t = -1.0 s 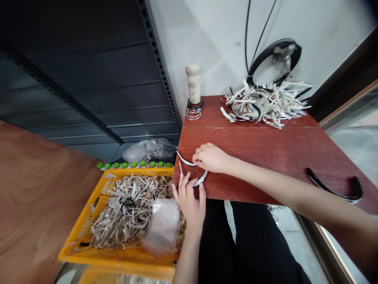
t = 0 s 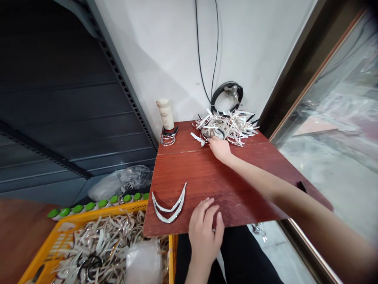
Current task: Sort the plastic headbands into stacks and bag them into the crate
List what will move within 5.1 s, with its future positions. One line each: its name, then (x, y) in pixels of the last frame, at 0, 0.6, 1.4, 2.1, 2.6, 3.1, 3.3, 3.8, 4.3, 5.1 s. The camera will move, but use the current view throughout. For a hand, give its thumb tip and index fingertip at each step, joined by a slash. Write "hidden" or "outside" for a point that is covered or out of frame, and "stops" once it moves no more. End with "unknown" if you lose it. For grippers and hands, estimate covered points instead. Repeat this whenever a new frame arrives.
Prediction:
black plastic headband: (206, 141) (222, 208) (221, 209) (226, 212) (226, 208) (226, 208) (226, 208) (248, 192) (311, 194) (319, 193)
black plastic headband: hidden hidden hidden (216, 146) (225, 164) (220, 189) (216, 196) (224, 189) (291, 191) (303, 191)
left hand: (215, 215)/(218, 208) (215, 210)/(206, 192) (212, 210)/(217, 198) (218, 212)/(221, 204) (218, 210)/(216, 196) (217, 208)/(208, 190) (214, 207)/(205, 189) (211, 203)/(206, 186) (213, 202)/(208, 186) (215, 203)/(209, 188)
right hand: (212, 143)/(211, 144) (213, 194)/(218, 199) (222, 125)/(221, 125) (221, 148)/(219, 144) (226, 161)/(224, 165) (210, 177)/(210, 177) (216, 189)/(217, 191) (230, 192)/(233, 194) (297, 189)/(296, 194) (316, 198)/(307, 193)

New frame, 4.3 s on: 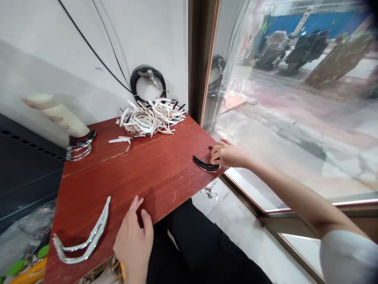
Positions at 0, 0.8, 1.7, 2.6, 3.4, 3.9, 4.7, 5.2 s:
black plastic headband: (208, 166) (215, 162) hidden hidden hidden hidden hidden hidden
black plastic headband: (209, 165) (217, 161) hidden hidden hidden hidden hidden hidden
white plastic headband: (123, 140) (123, 140) (120, 144) (161, 202) (161, 202) (161, 202) (185, 188) (191, 185)
white plastic headband: hidden hidden hidden hidden (127, 142) (128, 148) (145, 171) (143, 172)
black plastic headband: hidden hidden hidden hidden hidden (104, 147) (121, 175) (121, 175)
left hand: (142, 210)/(134, 196) (145, 209)/(136, 196) (143, 218)/(140, 204) (150, 216)/(153, 199) (155, 216)/(155, 198) (160, 214)/(164, 200) (154, 212)/(151, 197) (149, 219)/(140, 204)
right hand: (212, 162)/(213, 166) (224, 163)/(219, 162) (135, 155)/(127, 154) (153, 145)/(152, 143) (129, 146)/(130, 143) (130, 138)/(130, 141) (188, 192)/(190, 191) (146, 173)/(149, 175)

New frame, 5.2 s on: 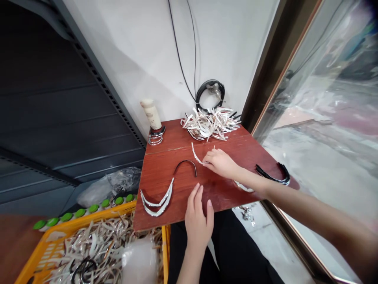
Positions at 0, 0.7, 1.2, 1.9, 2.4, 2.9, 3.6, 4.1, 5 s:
white plastic headband: (203, 163) (200, 198) stops
black plastic headband: (186, 161) (185, 156) (192, 164) (195, 165) (195, 165) (195, 165) (200, 154) (191, 172) (190, 146)
black plastic headband: hidden hidden hidden (194, 139) (197, 141) (192, 179) stops
left hand: (206, 203)/(201, 188) (212, 204)/(215, 198) stops
right hand: (204, 166)/(205, 168) (189, 155)/(190, 155) (197, 159)/(194, 160) (194, 137)/(197, 141) (197, 139)/(200, 143) (203, 171)/(210, 172) (199, 157)/(204, 143) (198, 164)/(195, 156) (197, 149)/(197, 142)

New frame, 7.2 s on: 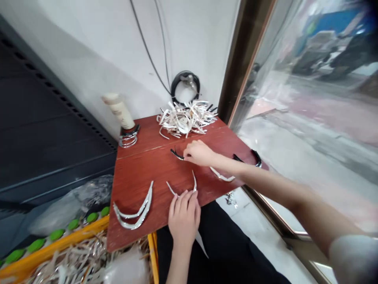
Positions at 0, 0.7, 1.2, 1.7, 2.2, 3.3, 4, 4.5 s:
black plastic headband: (179, 156) (248, 158) (247, 157) (248, 157) (245, 161) (247, 159) stops
black plastic headband: (178, 158) (244, 162) (242, 161) (242, 161) (243, 163) (243, 163) (245, 163) (246, 163)
right hand: (186, 156)/(187, 158) (257, 160)/(252, 161) (255, 157)/(248, 160) (251, 158)/(249, 164) (252, 146)/(254, 149) (252, 158)/(251, 162) (258, 161)/(256, 164) (263, 163)/(260, 166)

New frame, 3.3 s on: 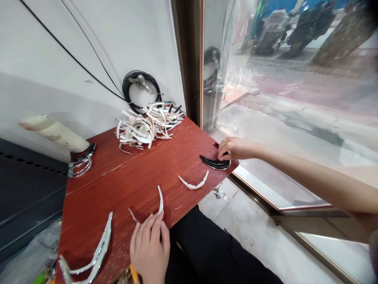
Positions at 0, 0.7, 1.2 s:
right hand: (220, 159)/(221, 162) (226, 161)/(225, 163) (230, 161)/(228, 166)

